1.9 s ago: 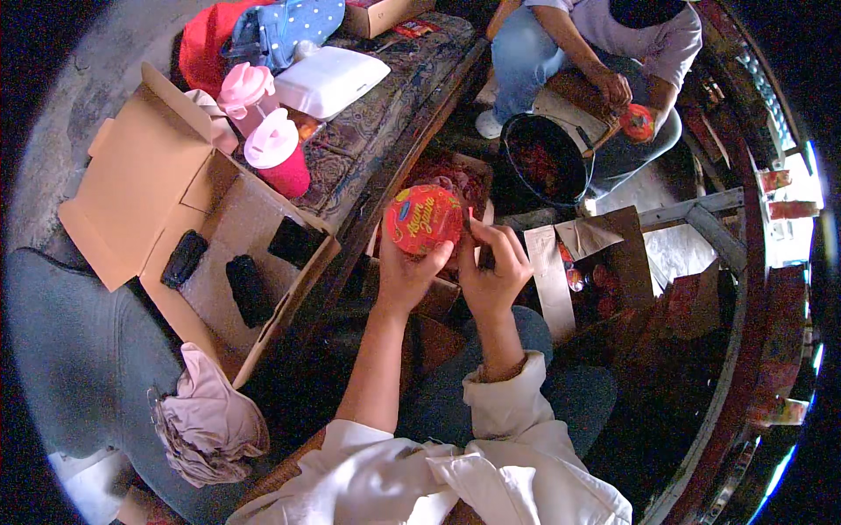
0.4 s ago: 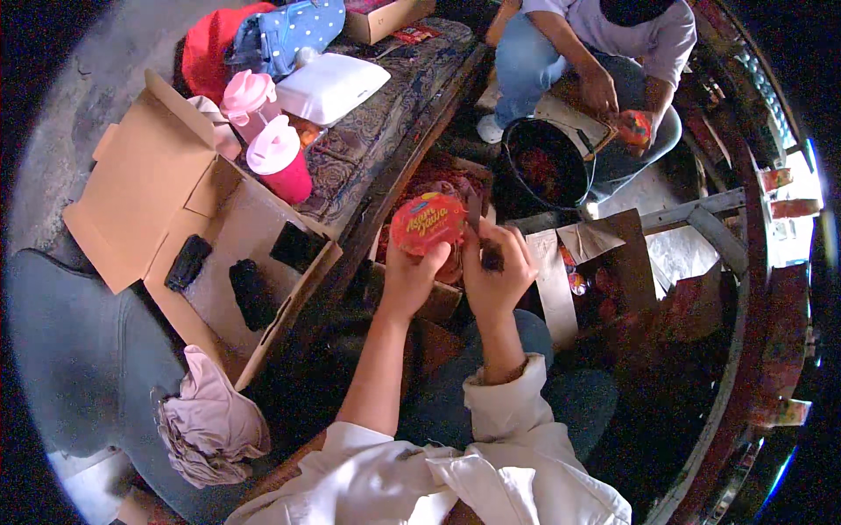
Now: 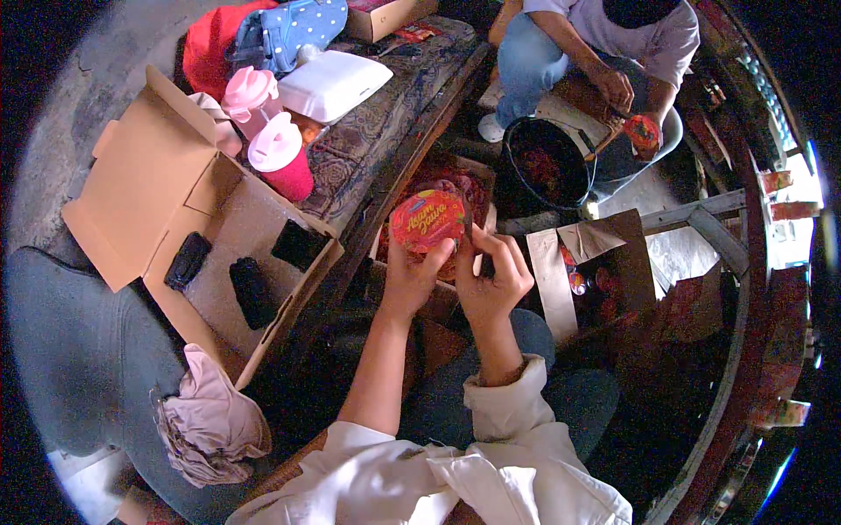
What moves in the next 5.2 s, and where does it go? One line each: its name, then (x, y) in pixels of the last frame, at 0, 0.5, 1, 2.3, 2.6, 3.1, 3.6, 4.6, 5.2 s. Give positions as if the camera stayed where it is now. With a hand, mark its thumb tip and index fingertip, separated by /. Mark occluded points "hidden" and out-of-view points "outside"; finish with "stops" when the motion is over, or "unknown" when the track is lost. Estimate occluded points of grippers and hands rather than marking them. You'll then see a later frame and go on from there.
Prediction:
left hand: (448, 239)/(424, 202) (452, 237)/(433, 202) (446, 233)/(427, 200) (451, 239)/(427, 201) (454, 239)/(430, 201) (458, 242)/(426, 202) (456, 244)/(428, 205) (463, 246)/(438, 206) (466, 252)/(441, 210)

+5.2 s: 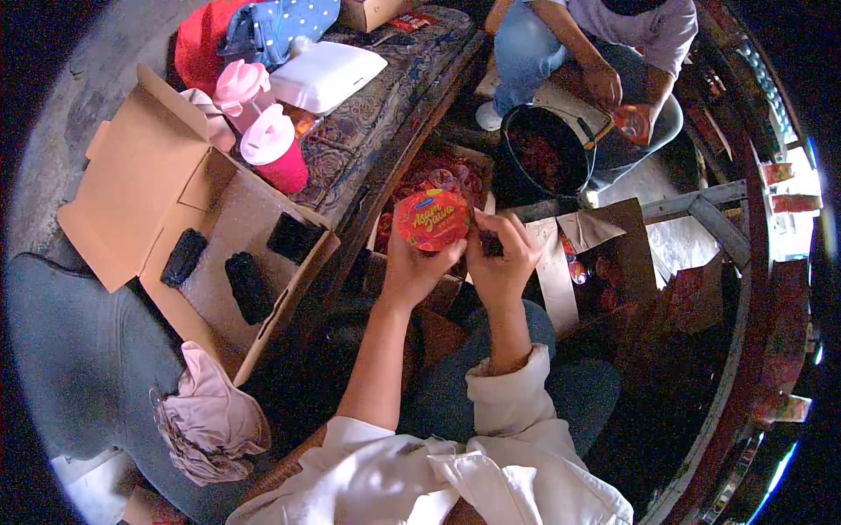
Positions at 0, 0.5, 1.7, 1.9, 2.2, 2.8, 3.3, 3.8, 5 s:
left hand: (465, 243)/(439, 200) (466, 250)/(443, 201) (449, 241)/(426, 197) (447, 241)/(425, 196) (457, 243)/(429, 193) (461, 254)/(439, 200) (463, 252)/(438, 202) (457, 249)/(427, 200) (466, 256)/(435, 198)
right hand: (473, 229)/(478, 208) (480, 227)/(485, 216) (475, 241)/(477, 226) (474, 239)/(475, 225) (470, 232)/(473, 217) (477, 229)/(482, 214) stops

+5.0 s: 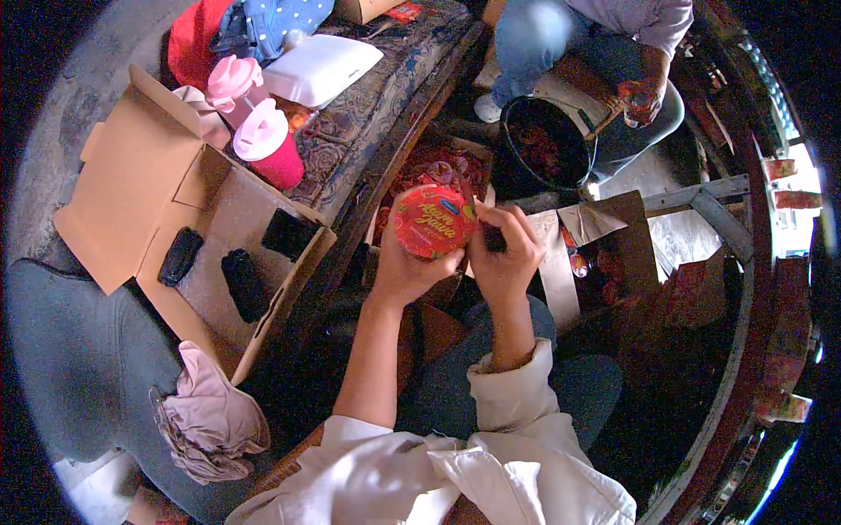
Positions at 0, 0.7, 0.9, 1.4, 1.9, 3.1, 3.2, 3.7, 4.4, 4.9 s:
left hand: (465, 249)/(432, 190) (459, 236)/(415, 178) (465, 241)/(421, 182) (467, 247)/(427, 186) (463, 238)/(414, 180) (457, 244)/(411, 187) (457, 243)/(414, 188) (465, 248)/(420, 193) (457, 231)/(416, 183) (455, 235)/(419, 183)

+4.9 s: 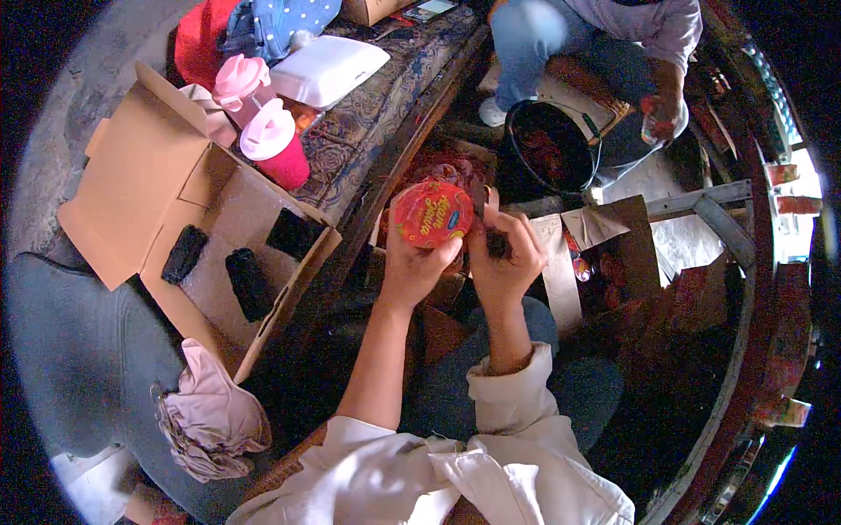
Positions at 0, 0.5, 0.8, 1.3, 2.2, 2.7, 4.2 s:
plastic cup with red printed lid: (432, 214) (433, 215) (437, 217) (433, 219) (433, 218) (386, 209) (402, 231)
small knife: (478, 205) (477, 213) (481, 212) (479, 209) (485, 208) (451, 222) (451, 224)
left hand: (460, 237)/(424, 185) (459, 238)/(424, 186) (463, 244)/(432, 188) (466, 243)/(430, 189) (462, 243)/(432, 189) (423, 214)/(371, 186) (441, 247)/(380, 198)
right hand: (482, 223)/(484, 208) (480, 228)/(481, 213) (482, 228)/(482, 210) (480, 225)/(485, 213) (483, 226)/(490, 215) (437, 234)/(447, 186) (439, 226)/(454, 201)

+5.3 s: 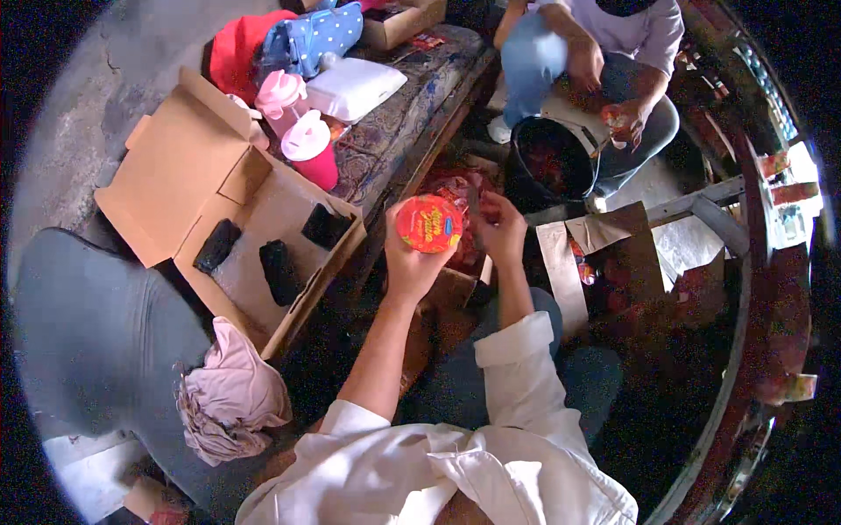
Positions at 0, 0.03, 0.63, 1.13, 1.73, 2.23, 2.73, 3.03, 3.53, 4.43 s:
plastic cup with red printed lid: (428, 224) (433, 223) (439, 226) (441, 224) (446, 226) (450, 225) (446, 221) stops
small knife: (474, 206) (479, 205) (438, 214) (439, 215) (434, 220) (473, 227) (499, 225) (490, 198) (453, 210) (446, 205)
left hand: (460, 236)/(423, 198) (462, 237)/(423, 198) (467, 239)/(430, 196) (477, 240)/(436, 193) (480, 246)/(436, 193) (480, 240)/(442, 195) (471, 241)/(438, 196) (475, 235)/(433, 196) (472, 231)/(426, 200) (471, 228)/(426, 200)
right hand: (479, 212)/(487, 199) (479, 213)/(485, 200) (468, 241)/(446, 210) (471, 230)/(437, 216) (463, 236)/(446, 222) (502, 233)/(473, 223) (531, 225)/(500, 214) (513, 209)/(490, 175) (462, 214)/(455, 197) (464, 214)/(457, 204)

